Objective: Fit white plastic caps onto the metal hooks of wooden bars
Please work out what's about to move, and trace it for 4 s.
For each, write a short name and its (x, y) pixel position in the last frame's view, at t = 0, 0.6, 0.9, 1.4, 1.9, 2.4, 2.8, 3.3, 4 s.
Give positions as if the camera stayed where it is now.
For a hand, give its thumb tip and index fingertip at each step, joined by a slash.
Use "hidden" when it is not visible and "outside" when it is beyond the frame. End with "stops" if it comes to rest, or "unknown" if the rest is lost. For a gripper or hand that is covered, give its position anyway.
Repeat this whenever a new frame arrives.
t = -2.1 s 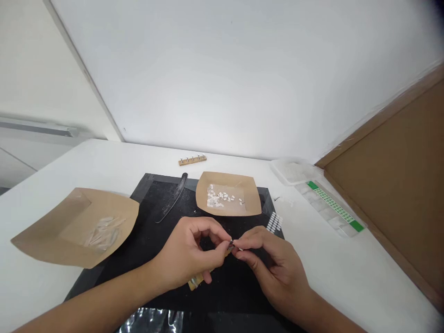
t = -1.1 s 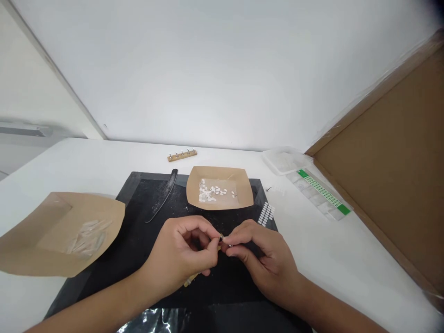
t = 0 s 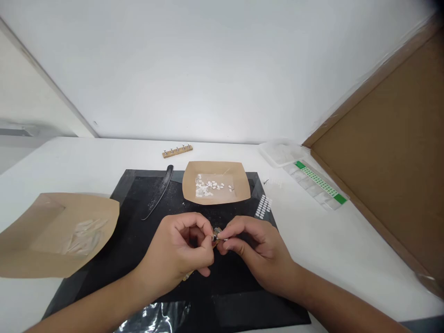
small metal hook with white cap: (217, 238) (220, 238) (221, 239) (223, 239) (223, 247) (224, 239) stops
left hand: (214, 249)/(209, 243) (221, 240)/(216, 237) (221, 241)/(218, 238) (221, 238)/(222, 238) (217, 249)/(224, 247) (216, 242)/(223, 239) (215, 240)/(222, 246) (216, 240)/(224, 245) (213, 239)/(218, 250)
right hand: (222, 241)/(218, 241) (225, 237)/(223, 237) (226, 239)/(225, 239) (228, 246)/(226, 245) (230, 251)/(229, 253) (228, 240)/(224, 237) (226, 240)/(222, 240) (230, 236)/(224, 240) (228, 245)/(219, 237)

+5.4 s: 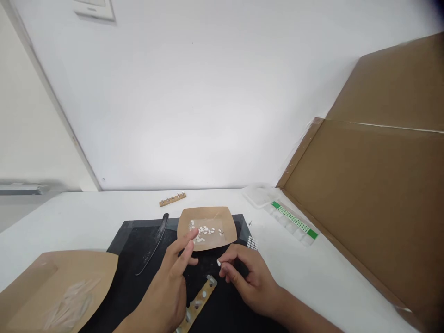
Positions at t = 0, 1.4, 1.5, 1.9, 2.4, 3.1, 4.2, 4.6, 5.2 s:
small metal hook with white cap: (219, 263) (213, 273) (212, 274) (210, 273) (210, 274) (209, 278) stops
right hand: (223, 264)/(220, 266) (219, 276)/(216, 278) (218, 276)/(216, 279) (215, 276)/(214, 280) (214, 279)/(213, 283) (212, 284)/(211, 285) (213, 283)/(214, 287) stops

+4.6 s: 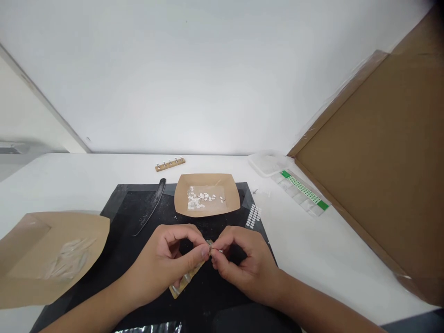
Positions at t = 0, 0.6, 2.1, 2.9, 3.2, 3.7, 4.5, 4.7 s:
small metal hook with white cap: (212, 248) (211, 250) (211, 250) (212, 249) (212, 258) (211, 262) (209, 255) (208, 254)
left hand: (211, 246)/(207, 258) (209, 245)/(208, 260) (210, 250)/(207, 259) (205, 257)/(214, 254) (203, 261)/(216, 261) (204, 263)/(217, 265) (208, 252)/(211, 259) (209, 251)/(209, 263)

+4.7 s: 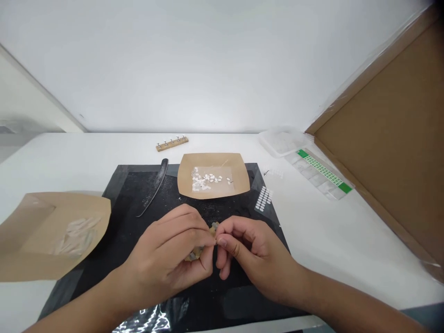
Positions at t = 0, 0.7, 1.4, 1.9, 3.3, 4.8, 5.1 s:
left hand: (216, 237)/(215, 251) (211, 237)/(214, 254) (212, 243)/(219, 250) (213, 243)/(219, 255) (209, 243)/(225, 239) (206, 240)/(213, 247) (206, 241)/(213, 248)
right hand: (213, 234)/(215, 248) (211, 238)/(214, 252) (214, 236)/(218, 250) (212, 255)/(221, 256) (228, 239)/(227, 253) (217, 245)/(218, 256) (216, 244)/(217, 256)

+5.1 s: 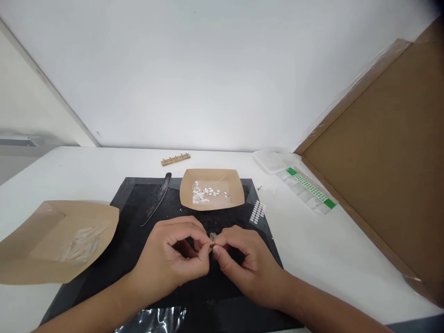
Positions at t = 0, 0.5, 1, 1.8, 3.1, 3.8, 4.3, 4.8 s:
small metal hook with white cap: (212, 244) (212, 246) (214, 247) (214, 247) (216, 241) (216, 253) (217, 256) (219, 247)
right hand: (214, 249)/(215, 261) (213, 249)/(219, 269) (214, 251)/(216, 270) (217, 250)/(214, 255) (220, 242)/(214, 245) (220, 249)/(213, 248) (216, 253)/(217, 255) (215, 258)/(223, 257)

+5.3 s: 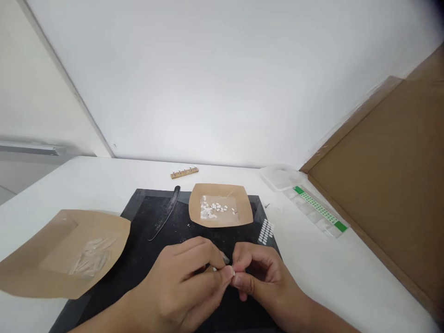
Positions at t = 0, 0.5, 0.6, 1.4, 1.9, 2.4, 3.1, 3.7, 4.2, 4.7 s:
small metal hook with white cap: (233, 272) (246, 243) (247, 244) (228, 257) (225, 262) (226, 262) (226, 261) (230, 261) (226, 261) (225, 262)
left hand: (223, 274)/(230, 286) (219, 268)/(232, 243) (225, 276)/(232, 247) (215, 262)/(227, 258) (220, 263)/(227, 262) (222, 262)/(227, 272) (222, 262)/(224, 267) (222, 264)/(224, 269) (218, 264)/(231, 264) (216, 263)/(225, 268)
right hand: (231, 284)/(236, 282) (241, 250)/(242, 248) (242, 249)/(241, 247) (234, 255)/(233, 262) (230, 259)/(232, 266) (229, 261)/(233, 266) (229, 260)/(231, 265) (232, 262)/(227, 261) (236, 264)/(233, 268) (234, 267)/(235, 274)

